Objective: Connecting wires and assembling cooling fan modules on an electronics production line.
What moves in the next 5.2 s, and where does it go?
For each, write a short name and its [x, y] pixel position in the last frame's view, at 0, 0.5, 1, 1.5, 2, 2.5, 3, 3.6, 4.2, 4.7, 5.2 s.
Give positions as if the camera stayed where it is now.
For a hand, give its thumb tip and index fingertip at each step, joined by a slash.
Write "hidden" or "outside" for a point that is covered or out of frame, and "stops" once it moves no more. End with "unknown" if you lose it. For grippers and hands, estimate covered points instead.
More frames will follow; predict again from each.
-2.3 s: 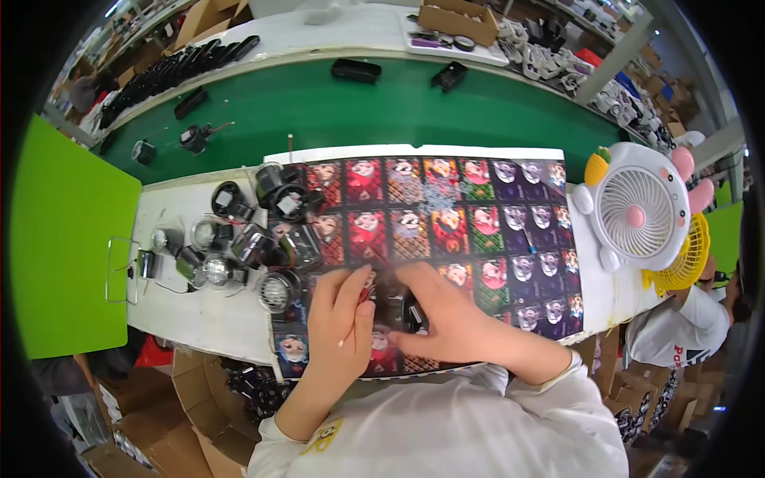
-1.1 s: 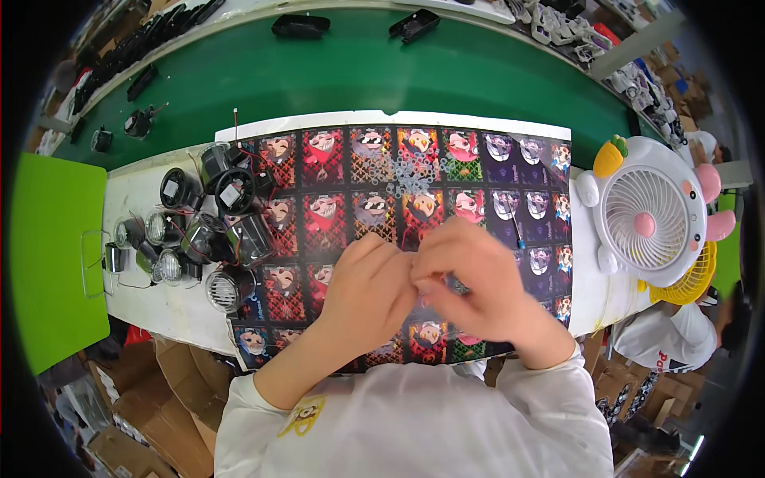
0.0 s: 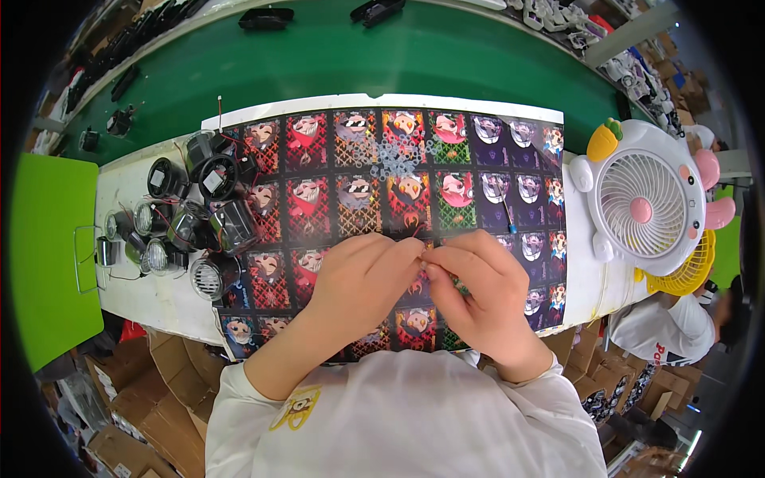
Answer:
black cylindrical module with wires: hidden [415, 251] [405, 260] [409, 261] [411, 264] [404, 261] [413, 263] [375, 248] hidden hidden [387, 252]
small blue-handled screwdriver: [509, 217] [509, 217] [509, 217] [509, 217] [469, 237] [423, 257] hidden hidden [436, 153] stops
left hand: [416, 268]/[416, 250] [419, 276]/[422, 261] [400, 266]/[401, 244] [400, 255]/[416, 226] [404, 256]/[422, 230] [400, 251]/[416, 226] [394, 254]/[415, 232] [366, 283]/[378, 272] [400, 277]/[410, 258] [409, 275]/[419, 251] [386, 246]/[388, 215]
right hand: [434, 270]/[433, 254] [435, 272]/[431, 258] [464, 235]/[453, 231] [423, 252]/[416, 243] [502, 204]/[511, 201] [428, 270]/[426, 256] [443, 240]/[437, 232] [428, 200]/[423, 188] [431, 225]/[432, 213] [436, 271]/[437, 265] [451, 215]/[440, 208]

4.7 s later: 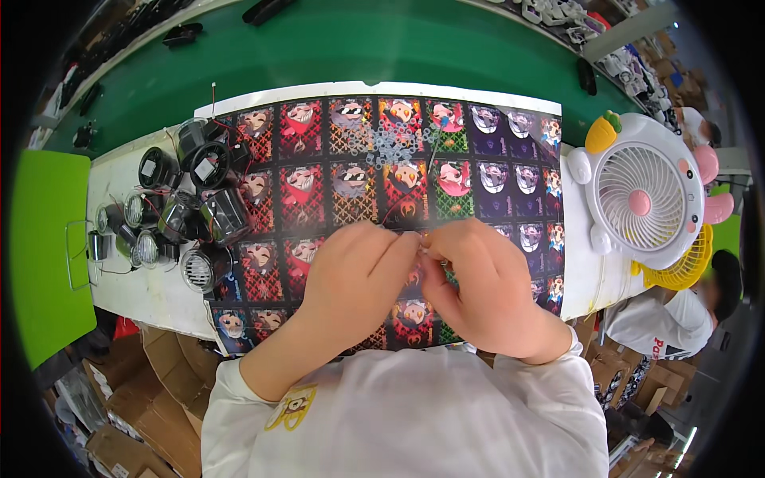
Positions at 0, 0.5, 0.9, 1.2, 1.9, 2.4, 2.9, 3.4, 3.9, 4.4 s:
black cylindrical module with wires: hidden [373, 240] [367, 247] [373, 249] [377, 251] [379, 255] [375, 252] [372, 181] [394, 30] [356, 42]
small blue-handled screwdriver: [436, 141] [436, 141] [436, 141] [425, 170] [397, 243] hidden hidden hidden [475, 217] [475, 217]
left hand: [406, 264]/[416, 239] [382, 235]/[383, 204] [383, 239]/[393, 208] [381, 243]/[398, 210] [382, 238]/[389, 208] [379, 236]/[387, 209] [379, 232]/[392, 213] [309, 180]/[302, 142] [207, 131]/[215, 111] [344, 247]/[348, 236]
right hand: [434, 260]/[436, 254] [448, 203]/[437, 196] [404, 233]/[391, 223] [460, 168]/[455, 156] [411, 254]/[400, 237] [423, 229]/[401, 215] [445, 218]/[427, 214] [404, 224]/[416, 147] [391, 66]/[386, 42] [357, 150]/[355, 150]

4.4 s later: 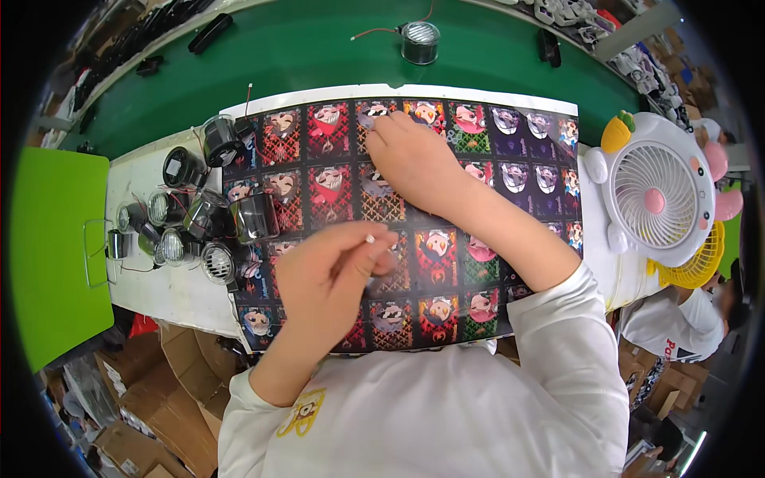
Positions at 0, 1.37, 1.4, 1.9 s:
black cylindrical module with wires: hidden [456, 260] [456, 264] [449, 277]
left hand: [374, 243]/[378, 233] [438, 255]/[456, 224] [440, 252]/[461, 221] [447, 261]/[463, 228]
right hand: [382, 151]/[379, 151] [476, 245]/[467, 236] [470, 253]/[463, 243] [466, 262]/[451, 249]

